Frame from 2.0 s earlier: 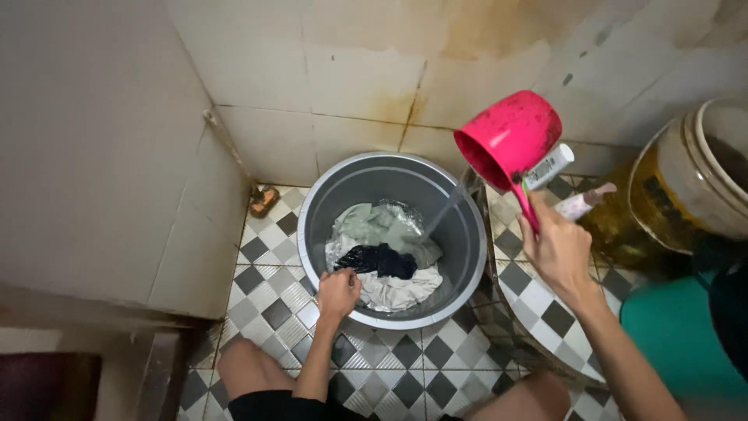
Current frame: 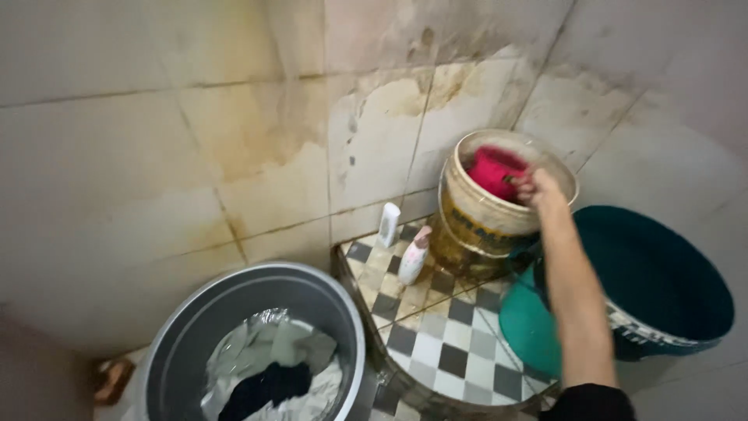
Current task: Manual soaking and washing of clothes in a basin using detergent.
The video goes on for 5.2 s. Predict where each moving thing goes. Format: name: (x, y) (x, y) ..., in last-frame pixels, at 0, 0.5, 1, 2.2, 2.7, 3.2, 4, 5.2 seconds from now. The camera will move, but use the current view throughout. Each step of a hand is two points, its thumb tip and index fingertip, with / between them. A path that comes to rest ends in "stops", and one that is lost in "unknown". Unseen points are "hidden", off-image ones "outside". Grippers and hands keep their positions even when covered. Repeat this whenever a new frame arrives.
pink plastic water dipper: (498, 172) (497, 130) hidden (311, 325) (310, 326) (330, 332) (335, 275) (522, 186)
right hand: (524, 173)/(523, 174) (556, 134)/(538, 136) unknown

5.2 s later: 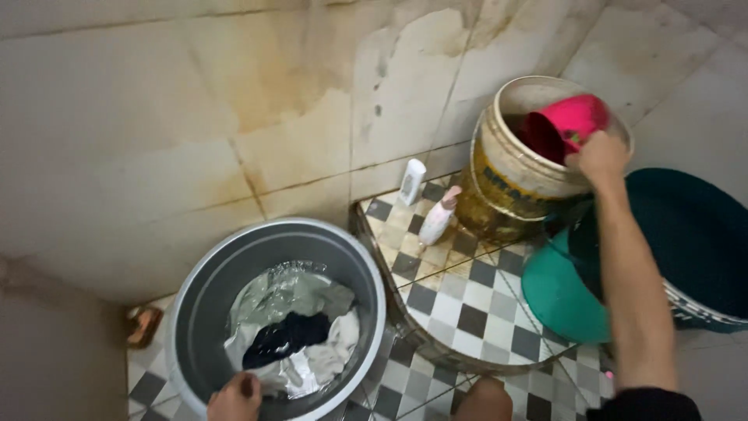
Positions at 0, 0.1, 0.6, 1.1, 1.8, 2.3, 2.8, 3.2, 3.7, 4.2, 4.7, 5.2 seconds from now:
pink plastic water dipper: (566, 126) (547, 127) (531, 139) (546, 112) (492, 99) (371, 232) (356, 275) (380, 283) (406, 278) (390, 248) (403, 237) (498, 265)
right hand: (570, 159)/(591, 152) (559, 155)/(579, 146) (546, 131)/(542, 131) (587, 113)/(573, 119) (589, 116)/(558, 137) (437, 242)/(445, 259) (399, 286)/(407, 302) (421, 298)/(434, 305) (436, 301)/(438, 285) (419, 299)/(422, 282) (442, 296)/(441, 273) (537, 314)/(533, 325)

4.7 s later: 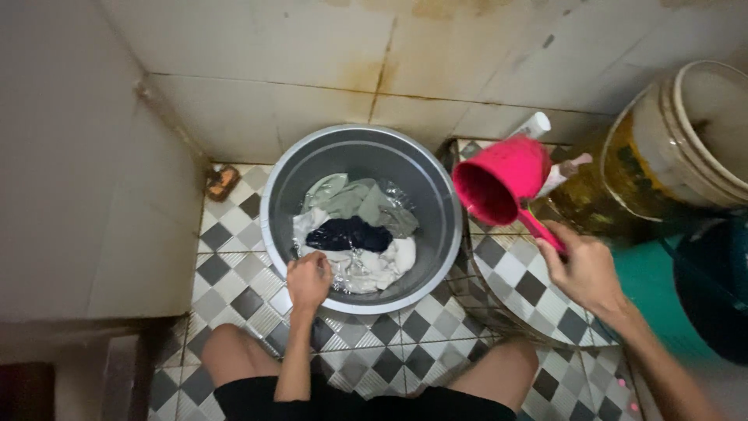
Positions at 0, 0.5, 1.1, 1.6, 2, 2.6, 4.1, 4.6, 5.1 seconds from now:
pink plastic water dipper: (501, 180) (575, 244) (563, 254) (562, 253) (576, 253) (576, 253) hidden hidden hidden
left hand: (325, 262)/(323, 260) (321, 263)/(318, 262) (318, 269)/(315, 265) (318, 267)/(315, 266) (318, 260)/(318, 256) (335, 69)/(331, 62) unknown
right hand: (541, 245)/(547, 224) (609, 301)/(599, 309) (596, 305)/(586, 311) (590, 306)/(579, 312) (557, 269)/(560, 263) (489, 115)/(468, 109) unknown

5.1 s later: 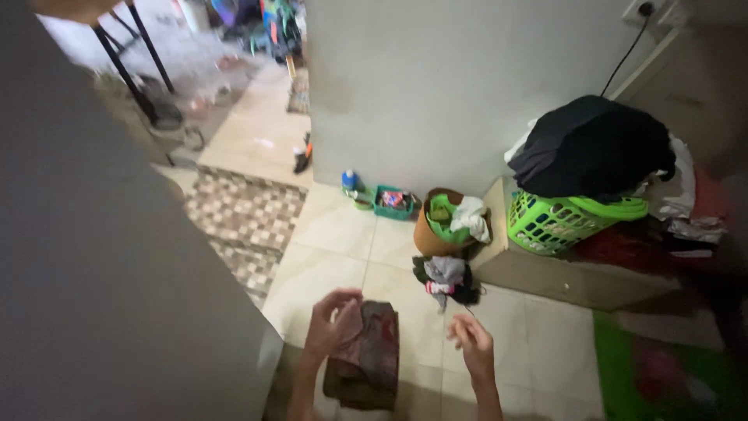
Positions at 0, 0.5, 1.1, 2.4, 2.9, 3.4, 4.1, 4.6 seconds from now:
red So Klin detergent bag: (394, 199) (394, 199) (394, 199) (394, 199) (372, 173) (371, 162) (345, 139) (338, 182)
left hand: (356, 307)/(360, 298) (354, 240)/(356, 234) (360, 192)/(362, 189) (351, 171)/(352, 169) (352, 172)/(354, 169) (352, 177)/(353, 175) (326, 180)/(349, 191) (315, 207)/(339, 206)
right hand: (460, 326)/(455, 319) (444, 267)/(438, 262) (434, 234)/(430, 233) (373, 184)/(376, 197) (380, 186)/(379, 190) (381, 162)/(381, 163) (358, 152)/(361, 158) (343, 214)/(344, 212)

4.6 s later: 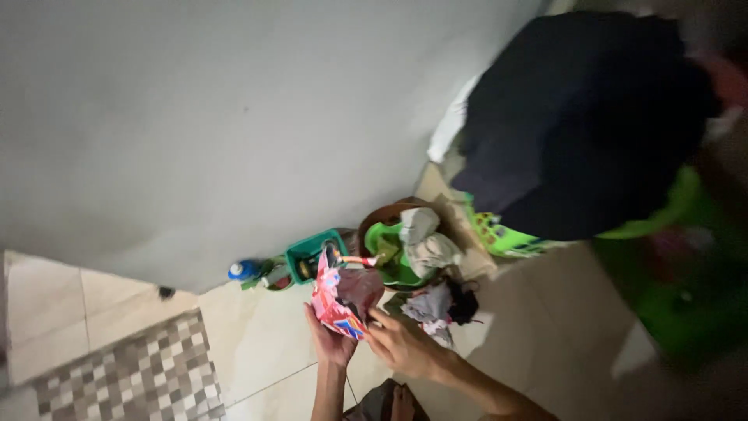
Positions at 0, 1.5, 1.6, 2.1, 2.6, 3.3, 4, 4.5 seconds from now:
left hand: (305, 304)/(335, 285) outside outside outside outside unknown
right hand: (369, 341)/(365, 333) outside outside unknown

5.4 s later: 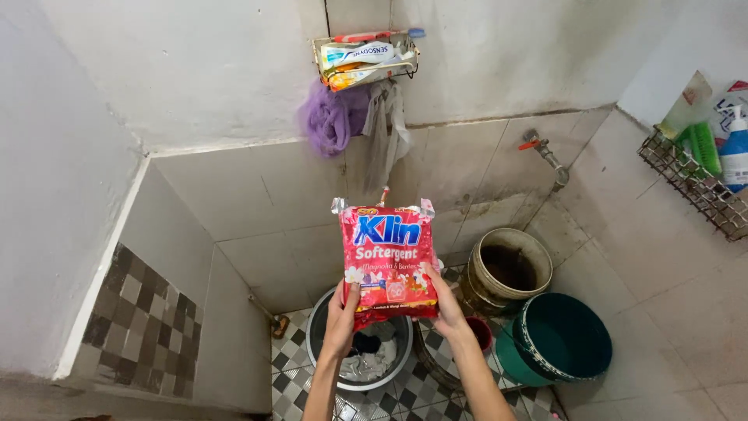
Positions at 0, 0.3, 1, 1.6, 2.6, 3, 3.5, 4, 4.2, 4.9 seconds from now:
red So Klin detergent bag: (388, 262) (390, 263) (389, 263) (385, 267) (349, 316) (353, 316) (358, 311) (351, 325) (350, 343) (349, 343)
left hand: (353, 286)/(362, 273) (349, 284)/(361, 272) (347, 288)/(359, 273) (345, 295)/(355, 282) (320, 337)/(318, 326) (310, 332)/(322, 322) (332, 327)/(345, 323) (333, 340)/(346, 338) (327, 346)/(344, 341) (322, 346)/(338, 337)
right hand: (430, 267)/(409, 272) (432, 268)/(410, 272) (435, 268)/(417, 261) (431, 267)/(415, 261) (372, 324)/(367, 320) (379, 320)/(374, 314) (377, 306)/(372, 300) (353, 315)/(344, 311) (347, 321)/(336, 318) (340, 340)/(342, 338)

